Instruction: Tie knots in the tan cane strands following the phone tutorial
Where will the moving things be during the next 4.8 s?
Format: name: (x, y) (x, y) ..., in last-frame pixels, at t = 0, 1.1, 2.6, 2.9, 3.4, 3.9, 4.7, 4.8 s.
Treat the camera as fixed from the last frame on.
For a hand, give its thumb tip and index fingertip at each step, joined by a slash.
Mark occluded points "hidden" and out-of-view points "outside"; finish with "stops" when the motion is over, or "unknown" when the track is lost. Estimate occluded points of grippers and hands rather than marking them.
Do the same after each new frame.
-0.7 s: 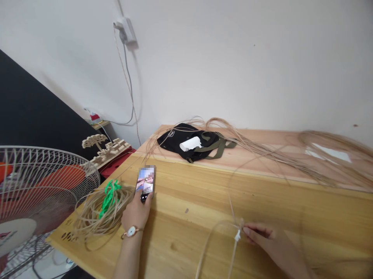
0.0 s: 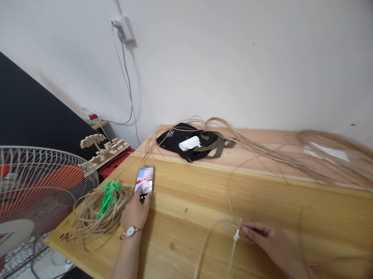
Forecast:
left hand: (150, 192)/(142, 191) (150, 192)/(140, 191) (244, 224)/(243, 230) (244, 231)/(240, 225) (240, 234)/(242, 228) stops

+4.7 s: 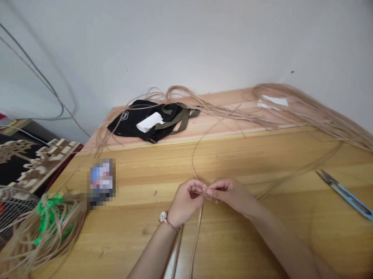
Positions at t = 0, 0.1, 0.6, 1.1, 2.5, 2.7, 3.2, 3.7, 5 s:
knotted tan cane strands with white tie: (205, 190) (206, 190) (209, 189) (208, 190) (205, 204) (205, 205) (204, 202) (205, 198) (204, 197)
left hand: (208, 196)/(207, 190) (208, 195)/(207, 190) (206, 194)/(214, 195) (210, 195)/(214, 195) (249, 157)/(226, 178) (220, 89)/(215, 85) (196, 180)/(199, 185) (212, 209)/(209, 192) (211, 197)/(207, 194)
right hand: (207, 192)/(206, 197) (208, 192)/(206, 197) (209, 192)/(210, 197) (209, 191)/(211, 197) (205, 194)/(207, 200) (204, 196)/(206, 202) (207, 196)/(206, 200) (207, 195)/(207, 201) (209, 197)/(209, 206)

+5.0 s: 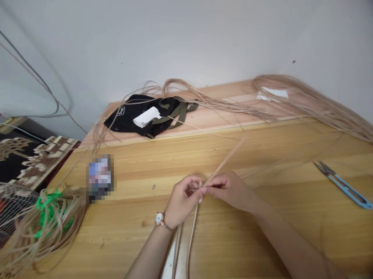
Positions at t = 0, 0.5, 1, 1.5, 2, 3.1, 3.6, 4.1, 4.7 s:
knotted tan cane strands with white tie: (201, 190) (199, 188) (197, 188) (197, 187) (197, 187) (195, 184) (196, 185) (197, 186) (194, 184)
left hand: (208, 189)/(204, 186) (205, 186)/(200, 186) (202, 184)/(200, 186) stops
right hand: (206, 189)/(206, 198) (204, 187)/(201, 194) (208, 187)/(201, 190) (206, 185)/(204, 191) (210, 188)/(205, 188) (210, 186)/(205, 188) (210, 182)/(203, 183) (208, 180)/(205, 177) (207, 185)/(202, 183)

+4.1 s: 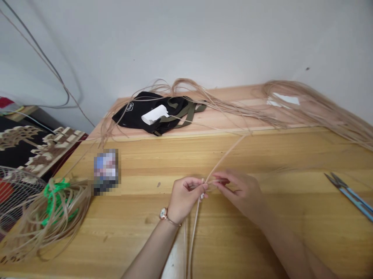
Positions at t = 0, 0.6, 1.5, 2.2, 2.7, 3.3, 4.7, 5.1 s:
left hand: (210, 186)/(207, 187) (210, 184)/(207, 186) (212, 188)/(209, 187) (214, 192)/(212, 190) (210, 190)/(216, 185) (211, 185)/(210, 186) (208, 189)/(207, 193) (206, 182)/(204, 184)
right hand: (216, 183)/(213, 179) (216, 187)/(210, 185) (211, 188)/(211, 189) (215, 189)/(215, 195) (215, 187)/(214, 192) (215, 187)/(211, 192) (202, 180)/(204, 181) (196, 183)/(200, 193)

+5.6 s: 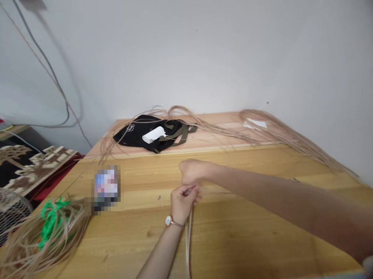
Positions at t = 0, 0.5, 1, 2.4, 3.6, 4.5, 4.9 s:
left hand: (199, 188)/(197, 186) (201, 189)/(201, 188) (200, 189)/(197, 195) (197, 184)/(196, 189) (196, 183)/(195, 186) (201, 190)/(201, 191) (201, 186)/(201, 189)
right hand: (178, 174)/(180, 177) (136, 172)/(129, 182) unknown

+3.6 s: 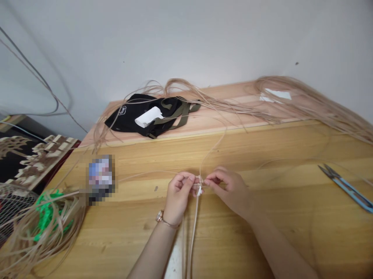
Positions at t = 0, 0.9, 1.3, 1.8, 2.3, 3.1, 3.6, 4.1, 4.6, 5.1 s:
left hand: (196, 176)/(194, 178) (201, 183)/(202, 184) (201, 180)/(201, 181) (202, 182)/(203, 183) (202, 183)/(203, 184) (200, 182)/(202, 186) (198, 180)/(198, 184) (196, 178)/(194, 182) (202, 181)/(200, 182) (204, 184)/(202, 186)
right hand: (206, 180)/(207, 185) (206, 176)/(205, 179) (204, 179)/(202, 181) (204, 177)/(204, 179) (206, 174)/(206, 177) (205, 185)/(204, 176) (206, 182)/(204, 172) (205, 183)/(203, 173) (201, 182)/(201, 182) (203, 182)/(202, 183)

